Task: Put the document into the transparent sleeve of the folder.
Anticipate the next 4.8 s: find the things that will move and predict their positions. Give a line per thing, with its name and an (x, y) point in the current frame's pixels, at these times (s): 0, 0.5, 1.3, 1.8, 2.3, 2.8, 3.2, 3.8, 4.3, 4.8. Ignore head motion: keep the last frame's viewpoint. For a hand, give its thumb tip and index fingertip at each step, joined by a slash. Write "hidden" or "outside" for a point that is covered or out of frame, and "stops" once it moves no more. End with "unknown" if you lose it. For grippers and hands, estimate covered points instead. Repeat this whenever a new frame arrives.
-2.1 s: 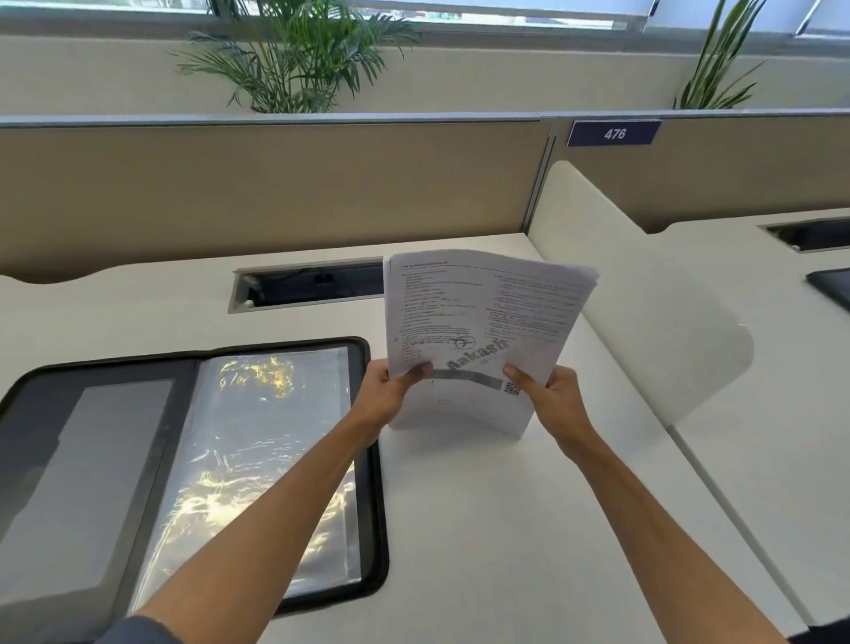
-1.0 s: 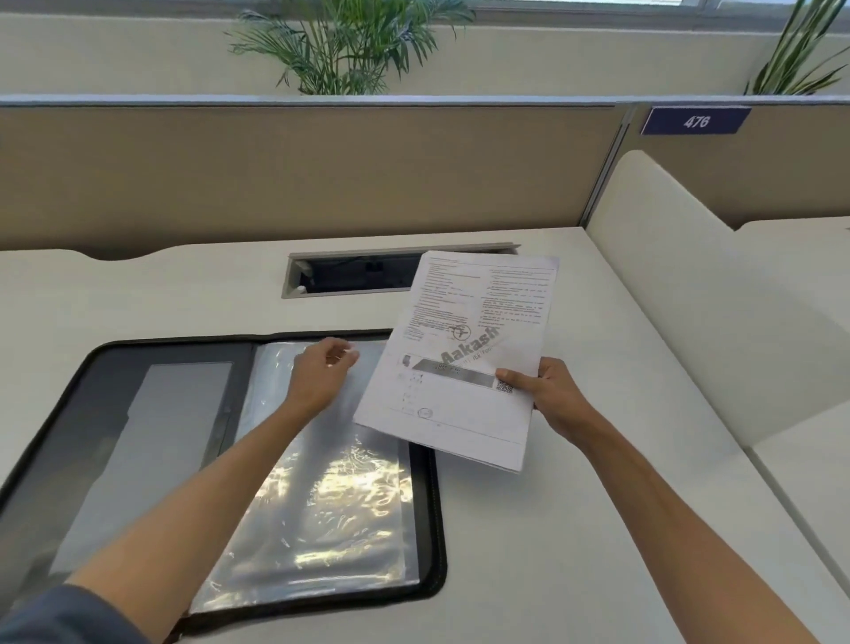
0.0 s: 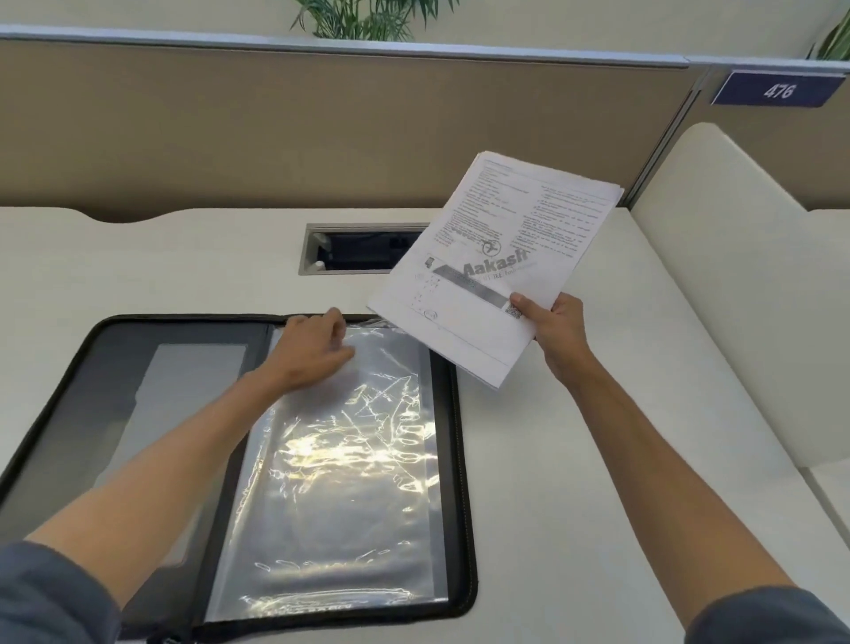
stack of printed paper sheets: (495, 263) (438, 187) (365, 207) (362, 235) (352, 237) (343, 252) (345, 293) (347, 327) (345, 353) (343, 369)
left hand: (352, 344)/(339, 340) (359, 321)/(363, 324) (358, 317)/(361, 324) (319, 331)/(325, 326) (288, 310)/(296, 318) (281, 310)/(287, 326) (299, 296)/(291, 275) (300, 295)/(291, 277) (308, 281)/(297, 255) (302, 281)/(314, 272)
right hand: (513, 296)/(512, 287) (447, 236)/(449, 232) (391, 249)/(391, 247) (391, 263)/(393, 257) (384, 265)/(387, 262) (380, 277)/(383, 270) (381, 306)/(382, 296) (407, 291)/(406, 282) (406, 322)/(404, 311) (412, 281)/(413, 267)

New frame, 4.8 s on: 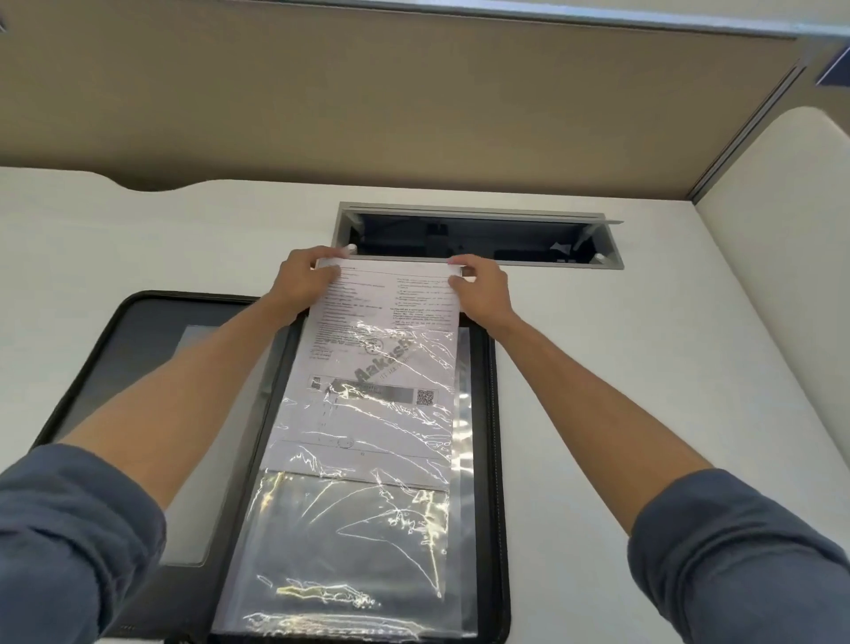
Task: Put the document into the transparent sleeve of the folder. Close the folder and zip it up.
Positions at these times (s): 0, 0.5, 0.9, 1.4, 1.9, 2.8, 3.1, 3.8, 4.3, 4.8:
stack of printed paper sheets: (373, 365) (368, 396) (362, 421) (354, 446) (349, 458) (366, 477) (397, 470) (465, 470) stops
maroon and black zip folder: (260, 454) (260, 454) (260, 454) (260, 454) (260, 454) (260, 454) (260, 454) (260, 454) (359, 440) (352, 489)
left hand: (334, 267)/(347, 258) (324, 279)/(333, 281) (319, 300)/(327, 300) (324, 318)/(327, 320) (331, 352)/(329, 331) (316, 468)/(297, 396) (352, 454)/(326, 389) (291, 421)/(245, 386) (158, 455)/(117, 476) (108, 436)/(79, 408)
right hand: (453, 275)/(454, 259) (458, 290)/(445, 292) (459, 308)/(445, 309) (443, 329)/(439, 333) (424, 354)/(438, 340) (391, 488)/(440, 417) (427, 474)/(469, 409) (502, 462)/(528, 408) (446, 529)/(460, 461) (338, 586)/(355, 495)

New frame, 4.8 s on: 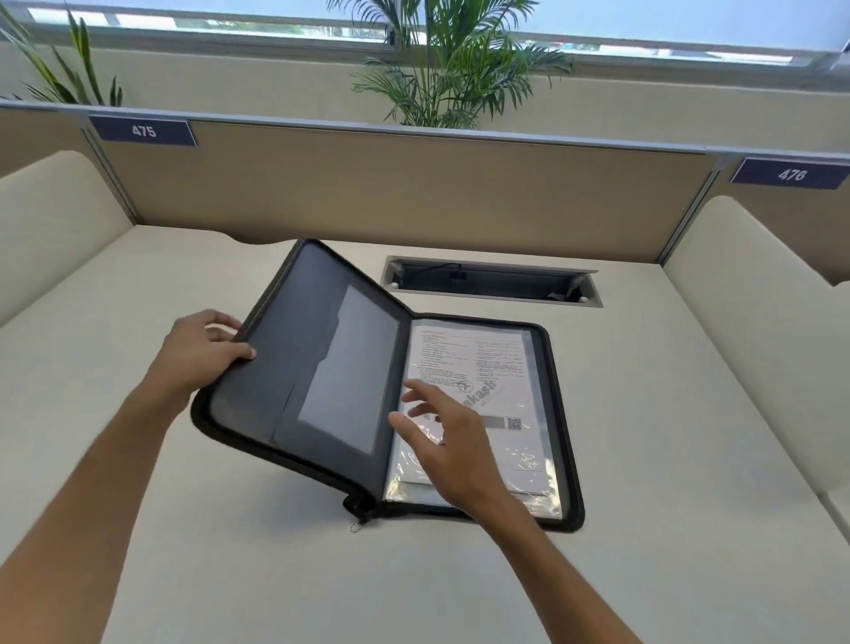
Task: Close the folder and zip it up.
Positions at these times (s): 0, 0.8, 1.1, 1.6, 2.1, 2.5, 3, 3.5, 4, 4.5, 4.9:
maroon and black zip folder: (396, 401) (499, 406) (499, 398) (500, 416) (495, 422) (494, 429) (485, 435) (486, 434) (494, 428) (504, 428) (515, 424)
left hand: (253, 355)/(242, 334) (435, 360)/(451, 377) (440, 428)/(445, 433) (390, 489)/(388, 480) (384, 516)/(381, 520) (376, 515)/(383, 523) (377, 524)/(382, 532) (371, 528)/(373, 530) (369, 515)/(371, 520) (369, 508)/(370, 511) (376, 516)/(377, 487)
right hand: (393, 414)/(402, 382) (459, 395)/(479, 346) (541, 429)/(553, 390) (574, 484)/(581, 460) (563, 500)/(581, 471) (449, 526)/(449, 507) (381, 536)/(395, 521) (410, 523)/(417, 535) (472, 534)/(480, 549) (561, 545)/(567, 556) (586, 539)/(592, 545)

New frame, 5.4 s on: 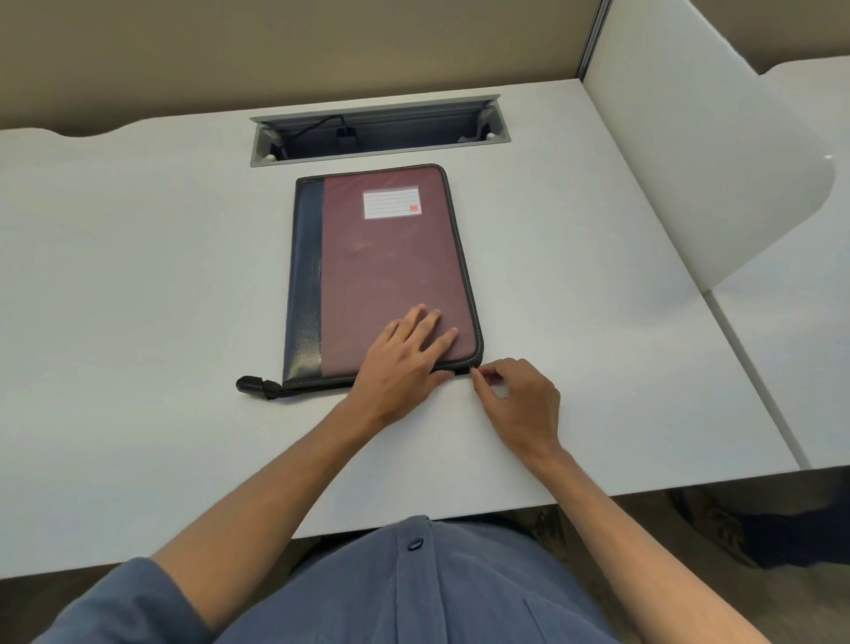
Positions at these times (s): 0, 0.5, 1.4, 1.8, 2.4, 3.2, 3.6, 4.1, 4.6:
maroon and black zip folder: (380, 275) (384, 280) (383, 278) (380, 283) (381, 289) (382, 301) stops
left hand: (451, 371)/(447, 328) (432, 379)/(444, 344) (441, 373)/(446, 351) (438, 381)/(444, 357) (430, 246)/(414, 244) (458, 170)/(451, 179) (449, 169)/(436, 165) (364, 177)/(351, 168) (313, 175)/(309, 184)
right hand: (477, 373)/(481, 377) (492, 315)/(498, 322) (469, 210)/(477, 222) (464, 182)/(472, 192) (464, 179)/(461, 184) (469, 160)/(465, 155) (446, 185)/(450, 189) stops

